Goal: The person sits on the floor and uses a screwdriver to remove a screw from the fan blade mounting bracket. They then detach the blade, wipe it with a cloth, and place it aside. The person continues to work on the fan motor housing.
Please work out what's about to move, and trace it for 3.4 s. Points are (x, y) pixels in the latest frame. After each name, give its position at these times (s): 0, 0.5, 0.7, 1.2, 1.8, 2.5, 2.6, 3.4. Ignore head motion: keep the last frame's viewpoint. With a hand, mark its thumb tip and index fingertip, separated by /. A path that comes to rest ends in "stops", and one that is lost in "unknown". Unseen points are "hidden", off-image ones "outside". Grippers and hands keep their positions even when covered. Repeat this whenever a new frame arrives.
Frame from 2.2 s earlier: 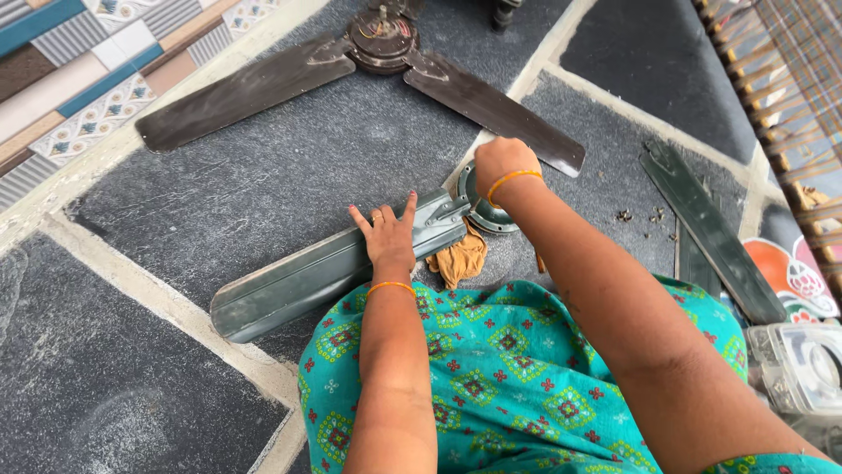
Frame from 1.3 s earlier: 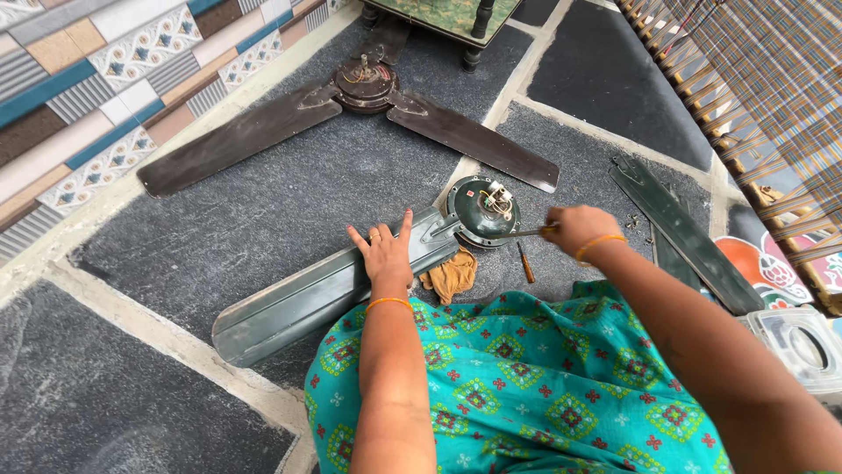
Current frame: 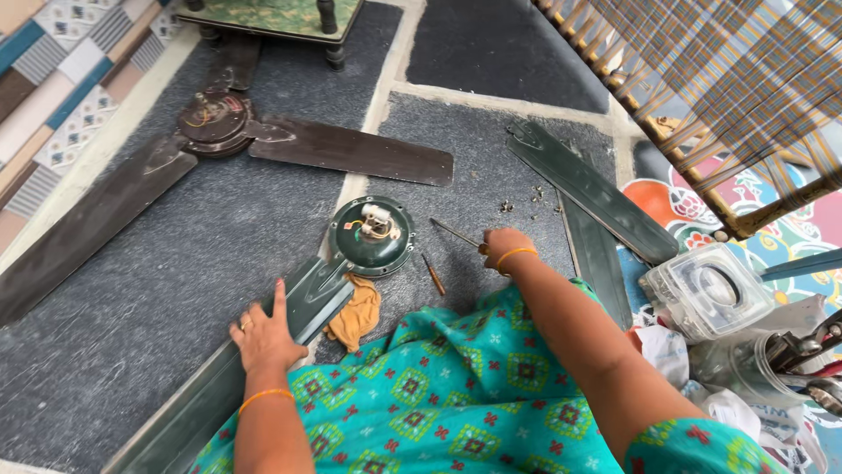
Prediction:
dark green fan blade: (230, 375) (251, 353) (256, 356) (268, 343) (278, 344) (262, 347) (261, 347) (264, 357)
large yellow-handled screwdriver: (474, 244) (447, 238) stops
left hand: (306, 354)/(278, 280) (309, 352)/(279, 281) (310, 355)/(279, 286) (321, 348)/(285, 285) (318, 359)/(283, 298) (309, 357)/(273, 289) (310, 357)/(273, 290) (316, 366)/(282, 296)
right hand: (487, 261)/(489, 248) (465, 263)/(462, 246) (487, 213)/(491, 200) (556, 194)/(556, 192) (563, 197)/(561, 194) (543, 195)/(544, 194) (544, 193)/(544, 193) unknown

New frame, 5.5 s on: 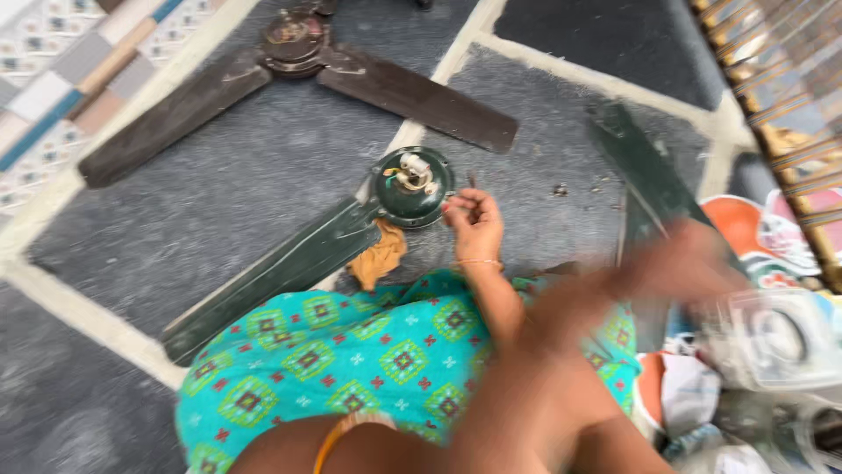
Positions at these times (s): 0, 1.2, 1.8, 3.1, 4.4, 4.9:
dark green fan blade: (274, 276) (274, 276) (280, 243) (275, 236) (244, 256) (242, 255)
small metal screw: hidden (446, 200) hidden (435, 218) hidden hidden
left hand: (720, 470)/(822, 441) (442, 212)/(441, 208) (371, 201)/(366, 200) (382, 192)/(353, 179) (350, 271)/(335, 200) (347, 270)/(334, 199)
right hand: (449, 210)/(460, 197) (454, 202)/(463, 187) (441, 215)/(447, 195) (434, 223)/(440, 205) (448, 258)/(466, 210) (445, 261)/(464, 213)

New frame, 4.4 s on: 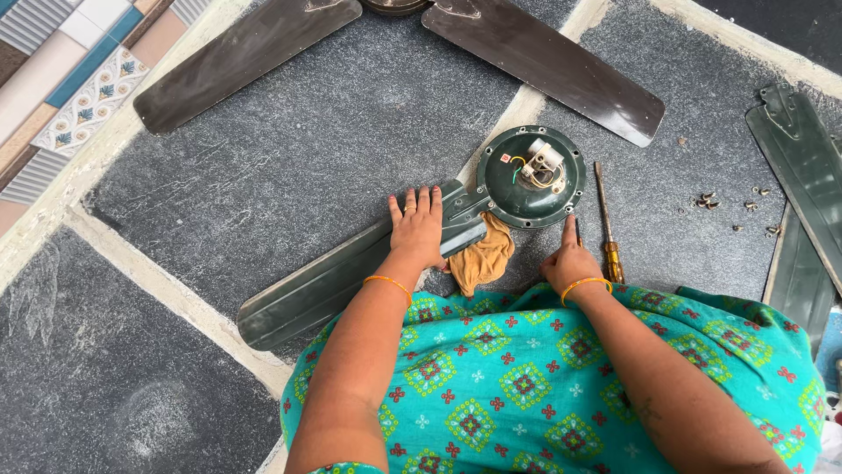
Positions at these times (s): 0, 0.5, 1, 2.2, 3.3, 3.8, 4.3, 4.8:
dark green fan blade: (355, 267) (353, 267) (350, 258) (349, 247) (352, 274) stops
left hand: (442, 270)/(435, 187) (439, 270)/(434, 187) (434, 269)/(436, 184) (428, 265)/(439, 180) (449, 268)/(469, 188) (450, 270)/(481, 196) stops
right hand: (548, 267)/(579, 216) (545, 270)/(577, 218) (538, 278)/(575, 221) (538, 284)/(576, 224) (548, 275)/(585, 217) stops

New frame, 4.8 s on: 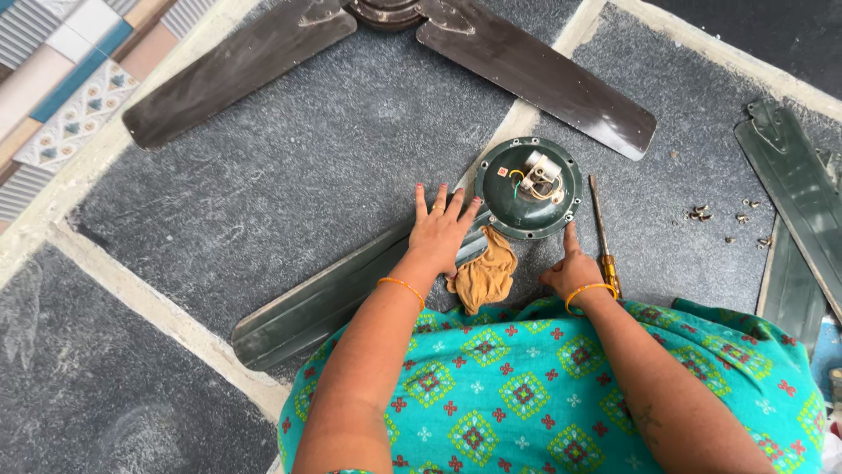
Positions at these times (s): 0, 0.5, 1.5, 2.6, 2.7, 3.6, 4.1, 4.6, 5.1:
dark green fan blade: (353, 286) (355, 287) (363, 278) (362, 282) (361, 281) (371, 283) stops
left hand: (448, 278)/(477, 198) (449, 279)/(476, 196) (453, 270)/(483, 193) (453, 270)/(486, 199) (453, 270)/(484, 202) (446, 285)/(465, 206) (453, 248)/(474, 208) (442, 275)/(457, 199) (441, 281)/(457, 197)
right hand: (544, 278)/(578, 221) (544, 278)/(579, 222) (545, 277)/(583, 223) (546, 279)/(586, 223) (547, 277)/(587, 221) (556, 267)/(563, 220) (552, 259)/(558, 215) (543, 254)/(556, 214) (546, 248)/(564, 205)

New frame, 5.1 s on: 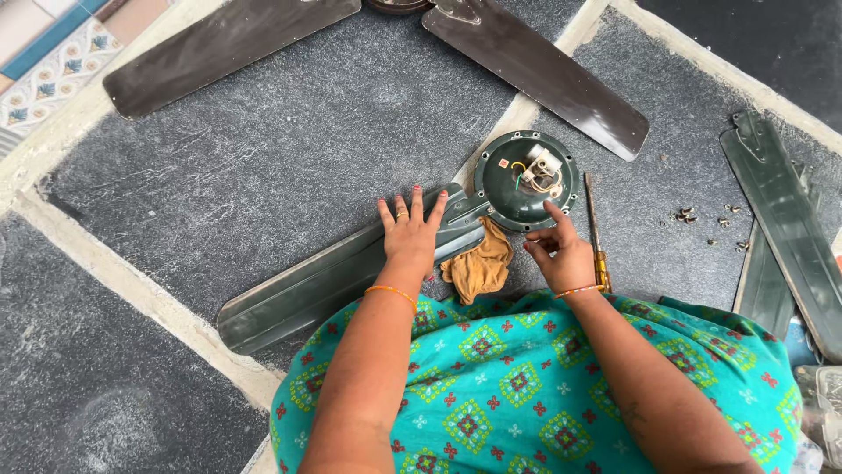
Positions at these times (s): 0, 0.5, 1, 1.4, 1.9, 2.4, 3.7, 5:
small metal screw: (526, 238) (527, 243) (528, 243) (523, 245) (485, 199) (487, 191) hidden hidden
left hand: (421, 276)/(442, 192) (424, 275)/(448, 191) (422, 274)/(448, 192) (420, 271)/(442, 187) (426, 265)/(428, 176) (428, 230)/(430, 173) (424, 229)/(428, 179) (432, 265)/(423, 178)
right hand: (526, 247)/(546, 205) (527, 250)/(547, 208) (526, 251)/(546, 208) (523, 251)/(542, 211) (491, 206)/(500, 166) (494, 190)/(499, 158) (488, 190)/(486, 168) (484, 193)/(488, 178)

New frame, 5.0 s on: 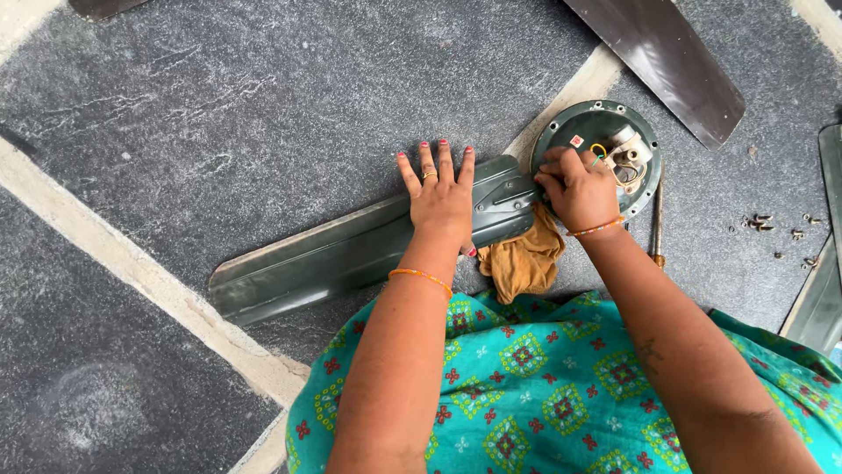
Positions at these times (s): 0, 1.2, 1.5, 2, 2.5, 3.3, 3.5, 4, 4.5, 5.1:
left hand: (465, 256)/(468, 148) (471, 239)/(485, 151) (462, 223)/(488, 152) (465, 233)/(485, 159) (456, 205)/(481, 162) (456, 200)/(478, 161) (457, 200)/(478, 161) (461, 200)/(477, 162) (463, 239)/(483, 162) (458, 261)/(417, 171)
right hand: (540, 177)/(550, 161) (538, 179)/(539, 162) (542, 182)/(542, 165) (538, 184)/(540, 171) (540, 185)/(540, 165) (538, 184)/(539, 165) (533, 184)/(541, 165) (526, 185)/(539, 172) (663, 268)/(684, 246) (640, 263)/(670, 237)

